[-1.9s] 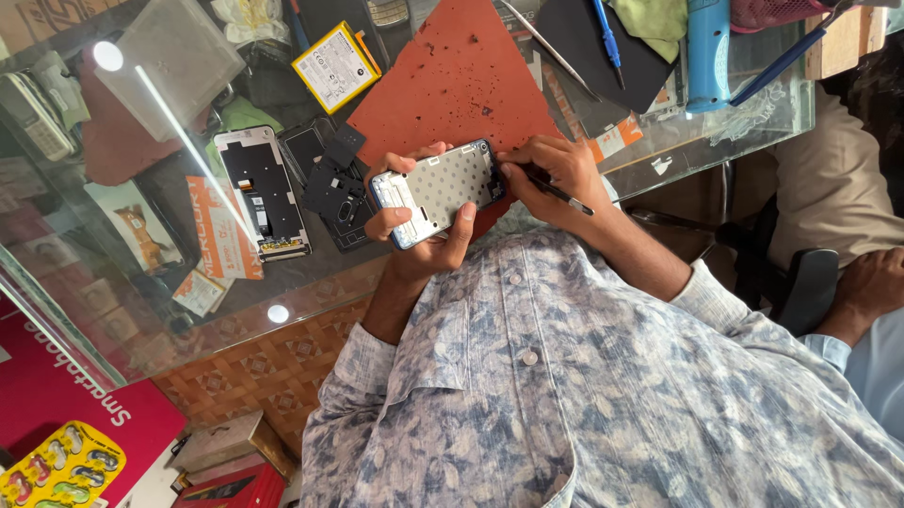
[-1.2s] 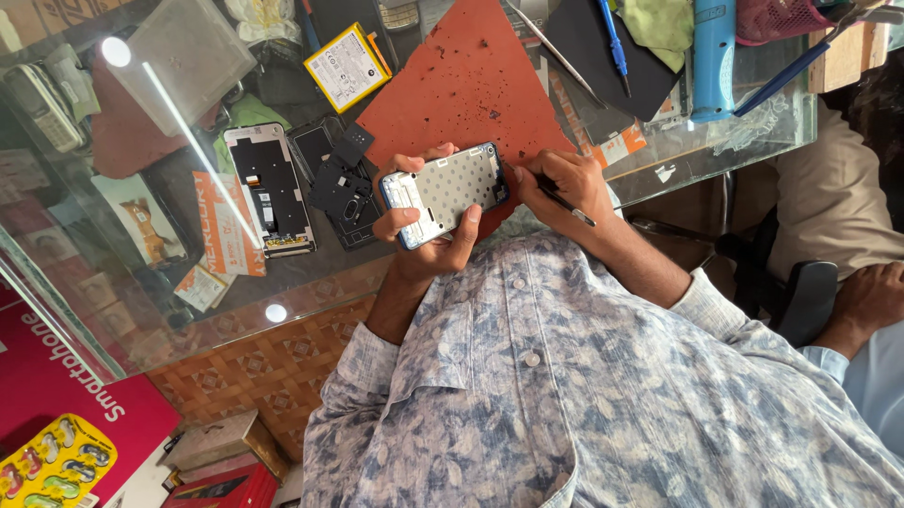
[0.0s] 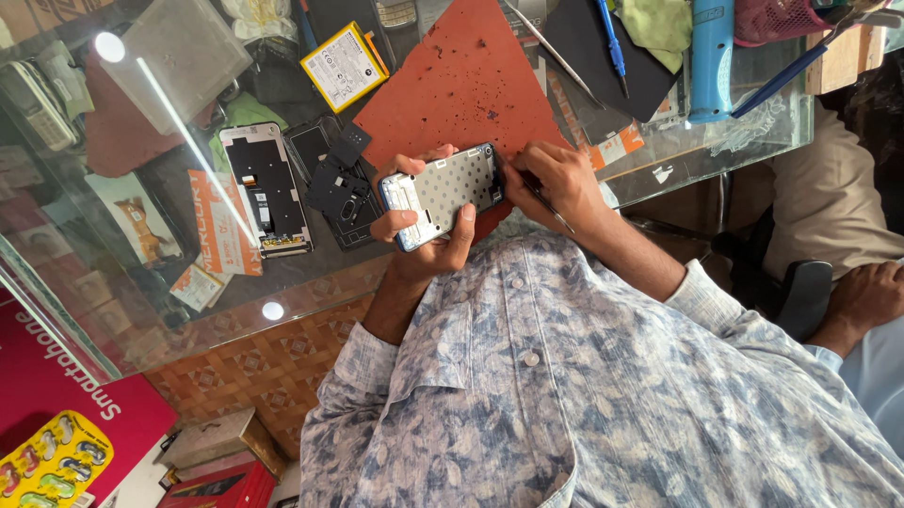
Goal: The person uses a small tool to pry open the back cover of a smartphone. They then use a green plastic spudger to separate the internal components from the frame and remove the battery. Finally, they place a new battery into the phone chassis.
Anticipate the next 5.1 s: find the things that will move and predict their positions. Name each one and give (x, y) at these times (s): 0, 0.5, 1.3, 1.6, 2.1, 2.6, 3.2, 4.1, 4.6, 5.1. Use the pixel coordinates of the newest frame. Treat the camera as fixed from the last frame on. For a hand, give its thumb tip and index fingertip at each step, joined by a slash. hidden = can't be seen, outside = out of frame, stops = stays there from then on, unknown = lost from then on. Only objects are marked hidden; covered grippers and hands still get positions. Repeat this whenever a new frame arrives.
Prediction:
opened smartphone chassis: (442, 195) (441, 194) (443, 188) (444, 189) (428, 172) (419, 159) (403, 158) (409, 159) stops
thin black metal scraping tool: (548, 205) (546, 200) (561, 214) (563, 216) (567, 203) (604, 138) (608, 119) (614, 89) stops
grimy squeeze bottle with nozzle: hidden hidden hidden hidden outside outside outside (568, 191) (557, 190) (565, 194)
left hand: (468, 201)/(415, 210) (469, 200)/(413, 207) (476, 201)/(421, 212) (478, 200)/(423, 212) (463, 187)/(337, 177) (468, 175)/(362, 113) (448, 175)/(356, 114) (457, 176)/(384, 120) (457, 177)/(389, 120) (458, 179)/(394, 127)
right hand: (508, 170)/(519, 174) (506, 168)/(520, 174) (521, 189)/(533, 192) (521, 191)/(533, 194) (525, 183)/(545, 189) (585, 114)/(600, 96) (614, 28)/outside (557, 203)/(564, 156) (547, 202)/(553, 154) (554, 205)/(560, 159)

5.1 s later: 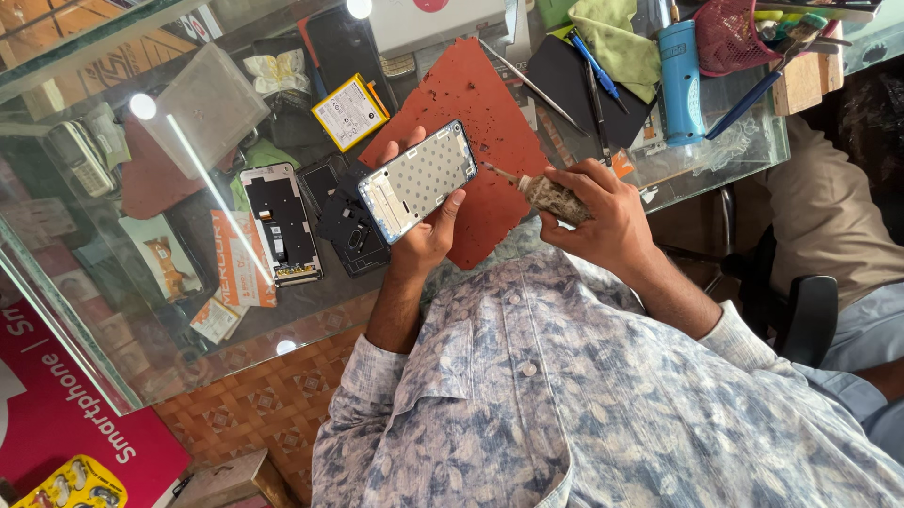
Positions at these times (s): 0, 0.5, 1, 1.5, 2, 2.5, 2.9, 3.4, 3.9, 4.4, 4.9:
opened smartphone chassis: (418, 179) (420, 181) (420, 183) (420, 183) (429, 175) (439, 178) (439, 178) (442, 176) stops
grimy squeeze bottle with nozzle: (554, 199) (550, 205) (540, 178) (535, 168) (538, 175) (478, 159) (477, 160) (509, 147) (519, 171) (554, 227) (605, 98)
left hand: (458, 194)/(399, 147) (453, 196)/(399, 147) (455, 196)/(398, 146) (454, 196)/(397, 143) (435, 167)/(422, 148) (448, 161)/(426, 150) (449, 161)/(427, 151) (445, 162)/(430, 145) (444, 161)/(430, 144) (445, 159)/(430, 145) (455, 161)/(430, 137)
right hand: (547, 214)/(548, 171) (544, 221)/(545, 178) (536, 196)/(540, 150) (531, 186)/(535, 141) (527, 191)/(532, 144) (468, 179)/(470, 128) (470, 177)/(470, 128) (502, 165)/(509, 119) (511, 186)/(516, 141) (547, 246)/(550, 202) (601, 122)/(635, 66)

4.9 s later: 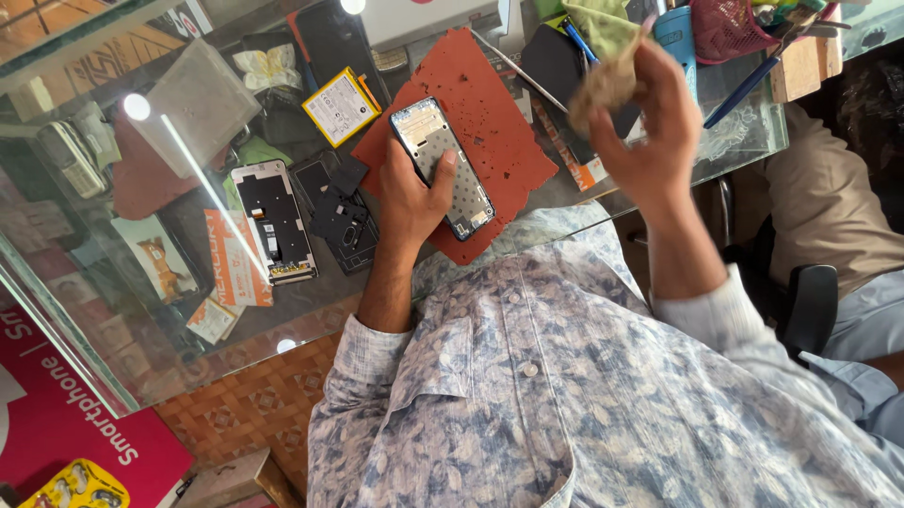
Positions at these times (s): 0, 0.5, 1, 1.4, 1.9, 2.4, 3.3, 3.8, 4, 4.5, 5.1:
opened smartphone chassis: (442, 167) (448, 169) (449, 169) (448, 173) (444, 176) (444, 174) (441, 169) (438, 166) (437, 164) (411, 154) (427, 184)
grimy squeeze bottle with nozzle: (605, 87) outside outside outside outside outside hidden hidden hidden hidden hidden
green toothbrush: hidden hidden hidden (493, 103) (435, 118) (444, 111) (482, 171) (480, 167) (508, 224) (498, 154) (494, 157)
left hand: (452, 154)/(427, 130) (452, 155)/(429, 123) (454, 154)/(429, 129) (445, 155)/(408, 108) (442, 156)/(409, 120) (444, 156)/(411, 115) (440, 150)/(406, 112) (436, 147)/(405, 109) (434, 146)/(401, 106) (419, 149)/(353, 141) (448, 165)/(375, 155)
right hand: (601, 112)/(635, 54) outside (830, 13)/outside (531, 125)/(504, 82) (445, 135)/(420, 111) (449, 132)/(430, 104) (486, 186)/(487, 185) (487, 184)/(473, 168) (511, 238)/(494, 221) (517, 176)/(492, 134) (509, 184)/(493, 140)

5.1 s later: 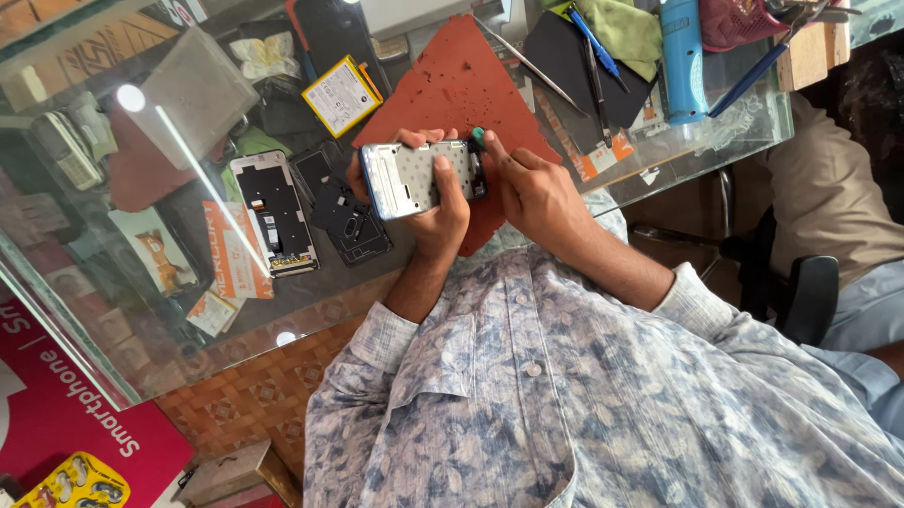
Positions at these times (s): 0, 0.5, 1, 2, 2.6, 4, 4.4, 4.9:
opened smartphone chassis: (422, 176) (429, 193) (436, 195) (432, 193) (433, 189) (434, 182) stops
green toothbrush: (490, 148) (488, 159) (509, 197) (501, 189) (519, 199) (431, 133) (458, 162) (485, 208)
left hand: (443, 156)/(368, 147) (458, 182)/(414, 159) (461, 182)/(427, 163) (461, 181)/(425, 161) (463, 180)/(427, 160) (418, 135)/(408, 132) (413, 133)/(409, 132) (412, 131)/(404, 116)
right hand: (506, 176)/(489, 130) (507, 197)/(490, 145) (527, 222)/(504, 177) (523, 221)/(498, 169) (542, 232)/(513, 190) (455, 156)/(425, 114) (482, 183)/(452, 142) (511, 236)/(478, 190)

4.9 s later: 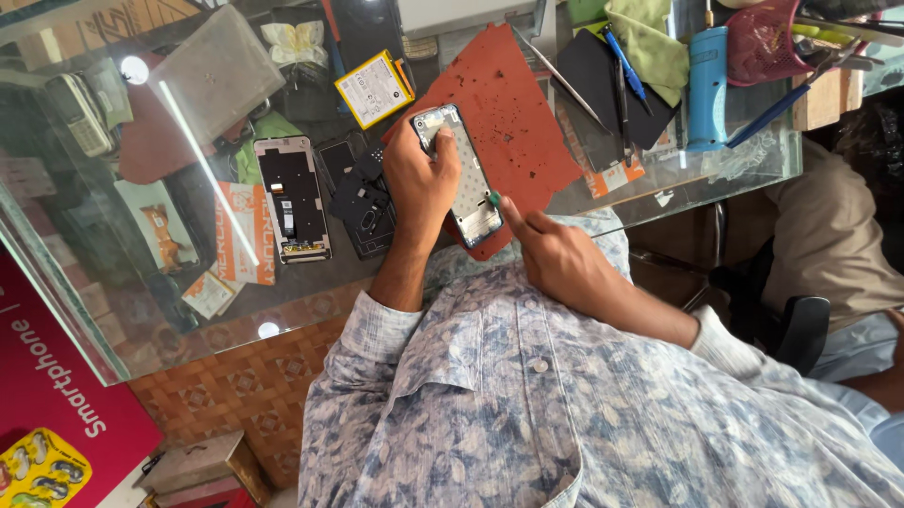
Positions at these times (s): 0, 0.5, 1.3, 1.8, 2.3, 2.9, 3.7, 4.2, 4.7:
opened smartphone chassis: (456, 175) (456, 173) (456, 171) (456, 172) (457, 172) (459, 173) (447, 159) (456, 186) (460, 182)
green toothbrush: (506, 210) (500, 178) (533, 217) (506, 179) (494, 144) (496, 124) (542, 147) (548, 149) (558, 146)
left hand: (445, 127)/(438, 112) (446, 129)/(438, 118) (446, 127)/(440, 112) (445, 126)/(441, 117) (448, 124)/(440, 117) (450, 126)/(443, 119) (437, 144)/(398, 133) (458, 174)/(403, 159) (462, 170)/(416, 155)
right hand: (528, 241)/(502, 191) (516, 218)/(498, 165) (548, 255)/(522, 206) (522, 217)/(497, 170) (500, 187)/(485, 137) (490, 165)/(478, 114) (523, 192)/(515, 140) (521, 195)/(511, 144) (528, 193)/(520, 144)

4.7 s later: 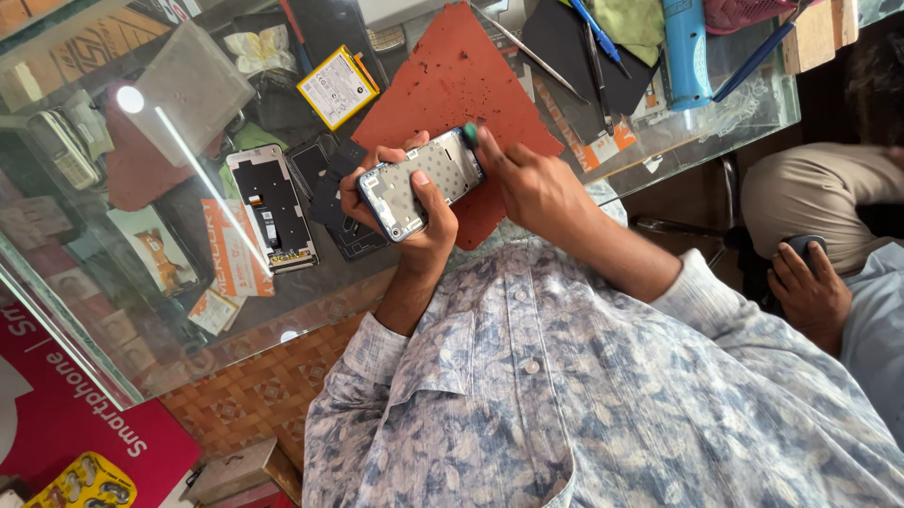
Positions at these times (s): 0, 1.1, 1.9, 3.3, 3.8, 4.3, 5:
opened smartphone chassis: (421, 183) (442, 174) (439, 169) (440, 168) (424, 139) (433, 156) (442, 160)
grimy squeeze bottle with nozzle: hidden outside (505, 137) (519, 152) (568, 71) hidden hidden
green toothbrush: (482, 147) (521, 77) (521, 77) (521, 77) (521, 77) (521, 77) (456, 94)
left hand: (423, 170)/(371, 164) (426, 127)/(418, 116) (424, 124)/(414, 118) (426, 123)/(415, 114) (413, 106)/(394, 86) (420, 116)/(408, 100) (428, 116)/(419, 108)
right hand: (501, 181)/(484, 132) (506, 6)/outside (506, 157)/(507, 107) (518, 170)/(524, 124) (558, 98)/(617, 37) outside (474, 148)/(457, 93)

